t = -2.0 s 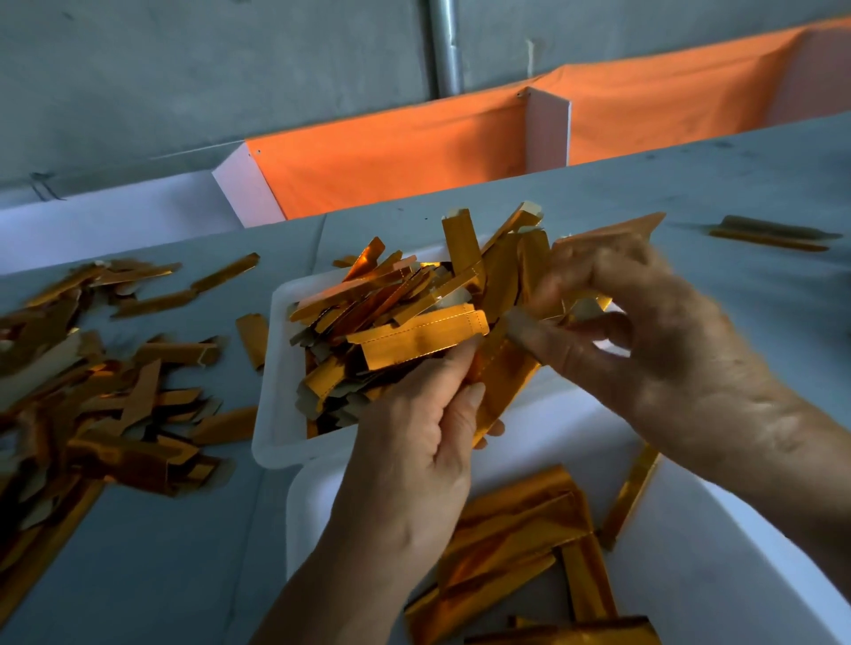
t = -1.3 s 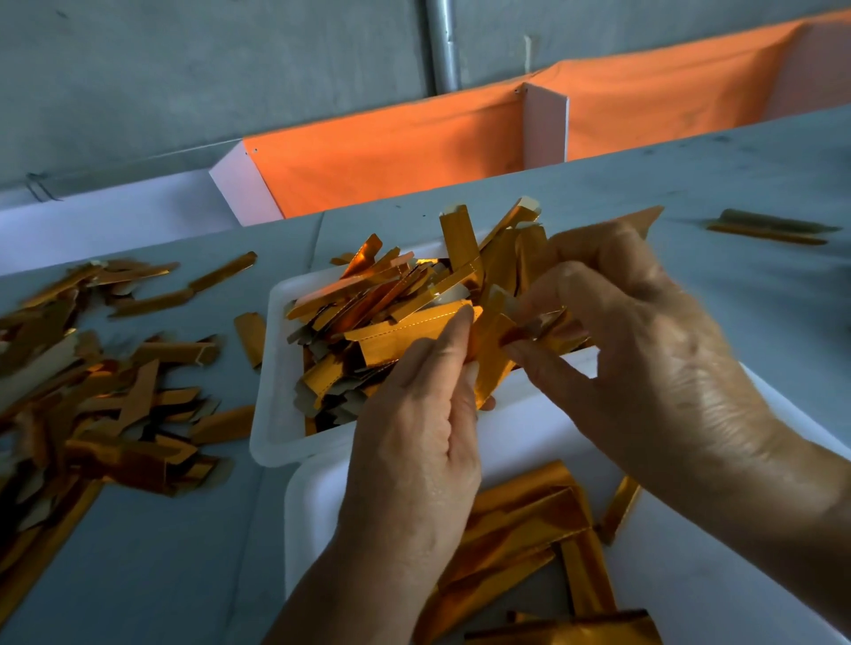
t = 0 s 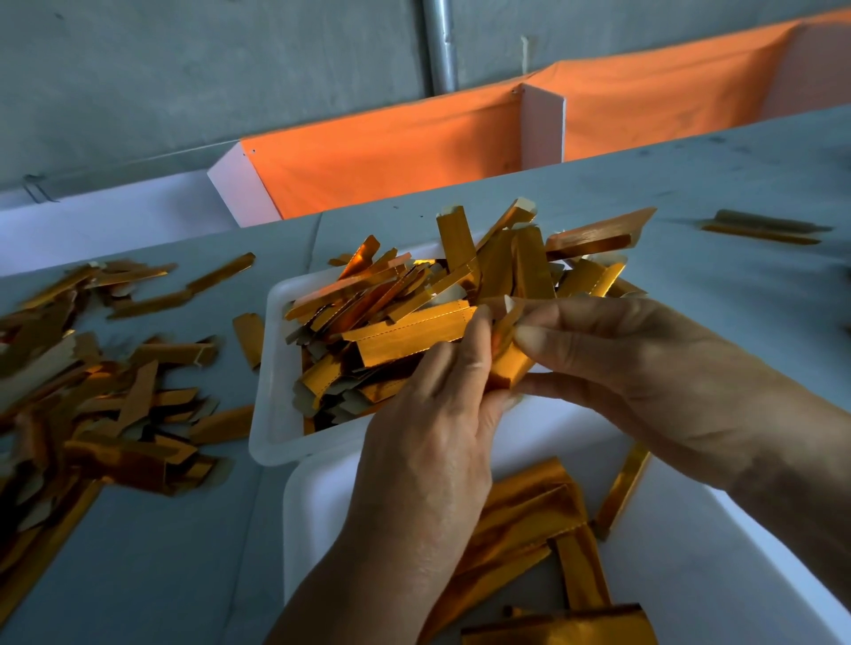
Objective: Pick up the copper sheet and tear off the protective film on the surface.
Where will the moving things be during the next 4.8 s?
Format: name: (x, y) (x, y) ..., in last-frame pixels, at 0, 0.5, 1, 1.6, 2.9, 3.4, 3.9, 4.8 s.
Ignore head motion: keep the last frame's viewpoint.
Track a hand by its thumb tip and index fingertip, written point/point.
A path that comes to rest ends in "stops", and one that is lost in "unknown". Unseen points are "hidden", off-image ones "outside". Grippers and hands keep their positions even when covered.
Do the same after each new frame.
copper sheet 1: (508, 356) (513, 371) (512, 368) (508, 389) (499, 389) hidden hidden (498, 387)
right hand: (519, 342)/(483, 363) (522, 365)/(499, 368) (522, 370)/(487, 375) (539, 371)/(511, 368) (359, 429)/(356, 415) unknown

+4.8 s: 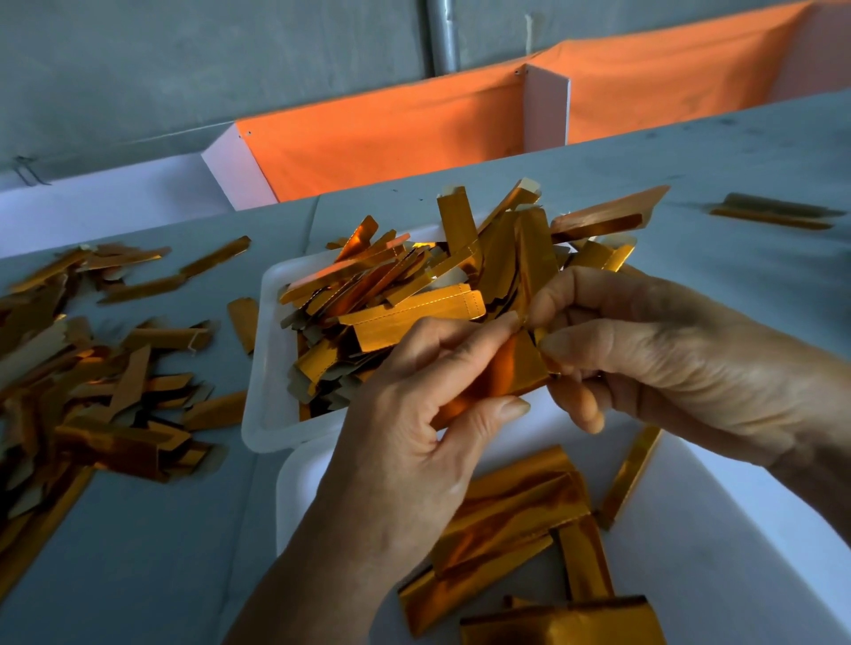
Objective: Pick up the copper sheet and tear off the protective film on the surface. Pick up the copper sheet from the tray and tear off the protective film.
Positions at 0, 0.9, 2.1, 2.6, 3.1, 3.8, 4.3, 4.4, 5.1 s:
copper sheet 1: (503, 372) (523, 366) (503, 387) (517, 523) stops
left hand: (537, 402)/(530, 303) (548, 395)/(535, 302) (519, 408)/(514, 317) (414, 334)/(420, 289) (453, 366)/(455, 404) (440, 352)/(443, 361) (442, 350)/(443, 365) (436, 352)/(441, 372) (439, 349)/(445, 353)
right hand: (551, 355)/(534, 337) (544, 339)/(533, 346) (504, 358)/(507, 348) unknown

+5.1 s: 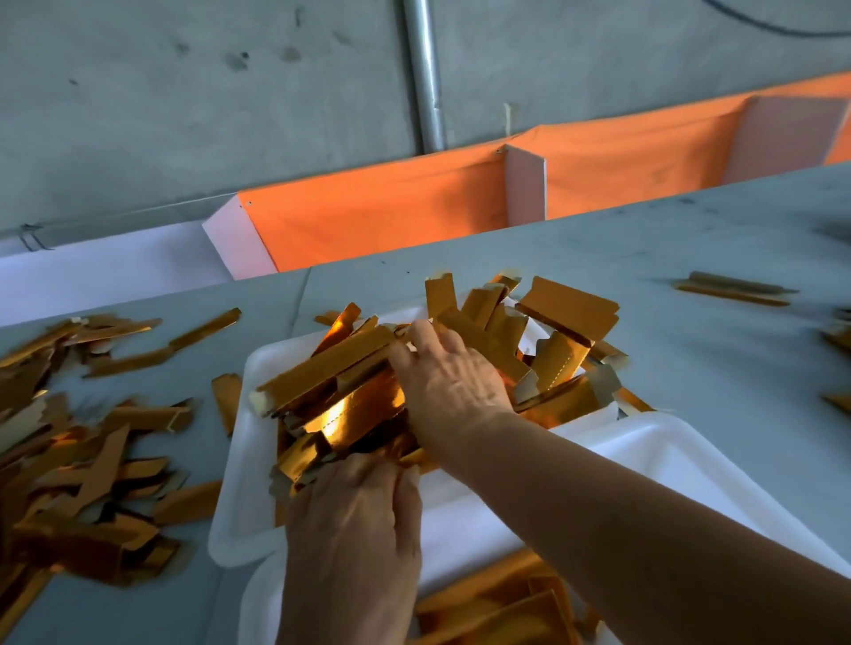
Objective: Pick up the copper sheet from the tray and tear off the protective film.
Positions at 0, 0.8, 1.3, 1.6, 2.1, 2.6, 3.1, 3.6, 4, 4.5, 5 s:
copper sheet 2: (328, 367) (324, 384) (327, 390) (317, 411) (345, 308) (362, 441) (416, 456) (403, 471) (398, 452) (409, 451) (404, 447)
left hand: (412, 449)/(421, 447) (409, 454)/(416, 450) (407, 453)/(412, 446) (408, 456)/(414, 450) (400, 440)/(383, 389) (373, 423)/(380, 380) (408, 450)/(421, 424) (446, 472)/(435, 454) (428, 453)/(440, 419) (440, 453)/(440, 411) (452, 461)/(438, 409)
right hand: (408, 393)/(385, 339) (366, 408)/(385, 385) (366, 394)/(392, 384) (367, 387)/(366, 373) (398, 340)/(390, 339) (382, 477)/(388, 475) (448, 429)/(433, 441) (417, 431)/(385, 424) (419, 470)/(406, 411) (442, 438)/(439, 437) (436, 446)/(431, 435)

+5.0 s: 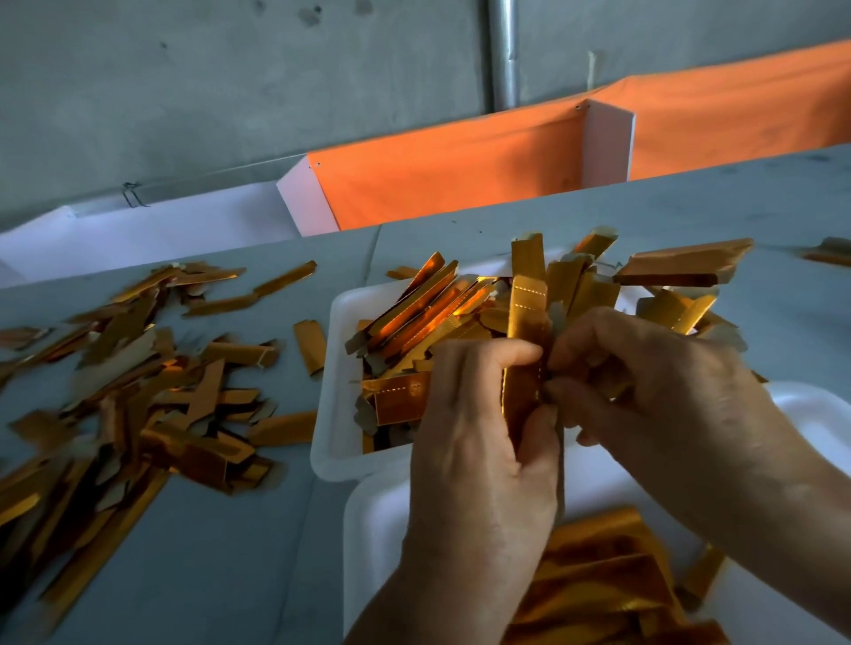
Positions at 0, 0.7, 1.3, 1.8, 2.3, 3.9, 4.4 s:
copper sheet 2: (527, 379) (543, 380) (534, 394) (516, 400) (505, 407) (559, 408) (561, 438)
left hand: (560, 406)/(552, 349) (575, 422)/(573, 353) (556, 413)/(542, 340) (550, 413)/(532, 346) (534, 419)/(526, 355) (600, 466)/(532, 354) (581, 444)/(569, 397)
right hand: (542, 389)/(540, 377) (542, 395)/(560, 392) (543, 398)/(554, 400) (528, 393)/(538, 405) (523, 392)/(528, 390) (502, 411)/(540, 393) (593, 325)/(585, 371)

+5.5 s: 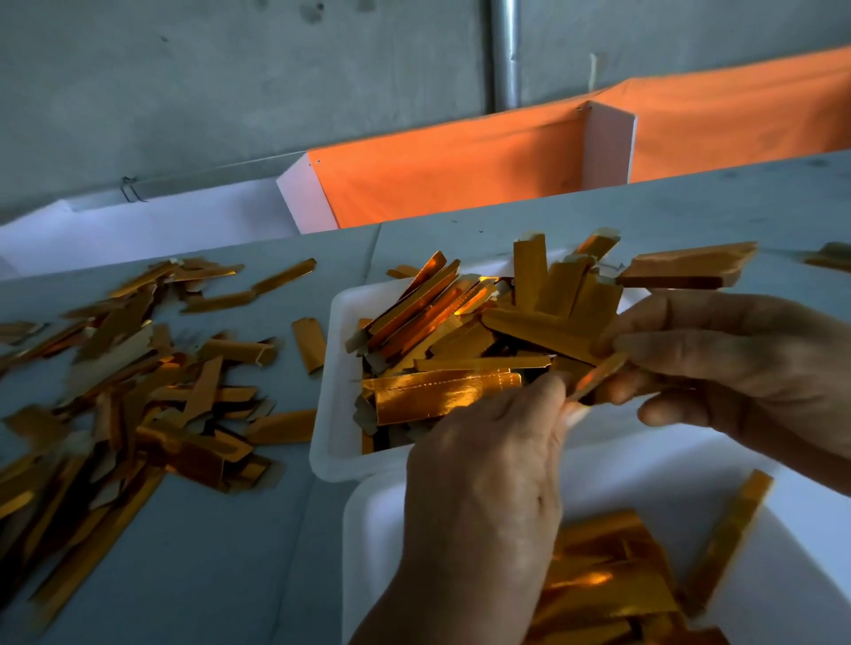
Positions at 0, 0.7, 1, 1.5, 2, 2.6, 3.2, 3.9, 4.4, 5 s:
copper sheet 2: (585, 386) (576, 386) (592, 389) (596, 382) (581, 389) (521, 383) (503, 397) (475, 378) hidden hidden
copper sheet 3: (543, 332) (543, 332) (543, 332) (543, 332) (543, 332) (543, 332) (536, 319) (542, 274) (564, 319) (584, 353)
left hand: (588, 413)/(586, 391) (618, 448)/(568, 351) (633, 442)/(592, 360) (617, 424)/(584, 340) (583, 417)/(583, 324) (537, 417)/(518, 357) (513, 471)/(498, 385) (464, 472)/(446, 367) (539, 332)/(558, 311) (561, 360)/(575, 376)
right hand: (641, 374)/(599, 356) (656, 389)/(593, 372) (646, 384)/(599, 371) (638, 358)/(598, 360) (622, 361)/(606, 361) (598, 348)/(581, 352) (544, 318)/(531, 312) (536, 282)/(514, 265) (585, 308)/(560, 294) (594, 284)/(569, 283)

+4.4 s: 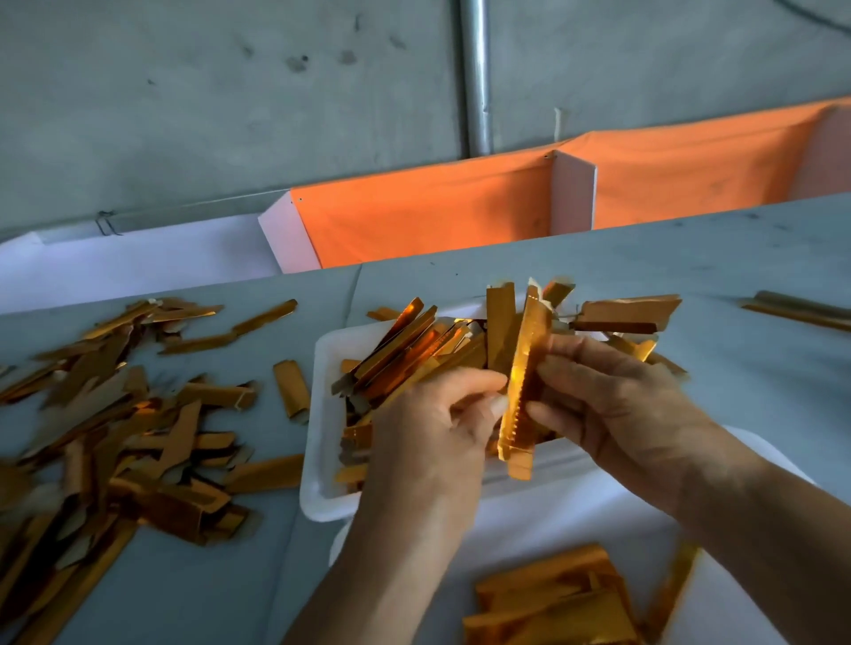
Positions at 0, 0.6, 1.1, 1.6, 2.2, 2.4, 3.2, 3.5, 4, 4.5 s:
copper sheet 3: (525, 376) (544, 406) (537, 391) (509, 388) (525, 393) (519, 394) (526, 406) (536, 416) stops
left hand: (504, 388)/(520, 369) (524, 413)/(537, 427) (548, 414)/(501, 364) (532, 436)/(493, 367) (556, 430)/(529, 341) (536, 424)/(517, 354) (545, 440)/(535, 372) (556, 449)/(568, 381) (563, 452)/(556, 370) (559, 444)/(557, 371)
right hand: (544, 365)/(522, 352) (550, 345)/(531, 341) (553, 344)/(548, 384) (521, 383)/(529, 364) (530, 404)/(508, 404) (526, 403)/(500, 410) (570, 369)/(556, 372) (590, 384)/(574, 381) (546, 389)/(566, 391) (593, 407)/(573, 396)

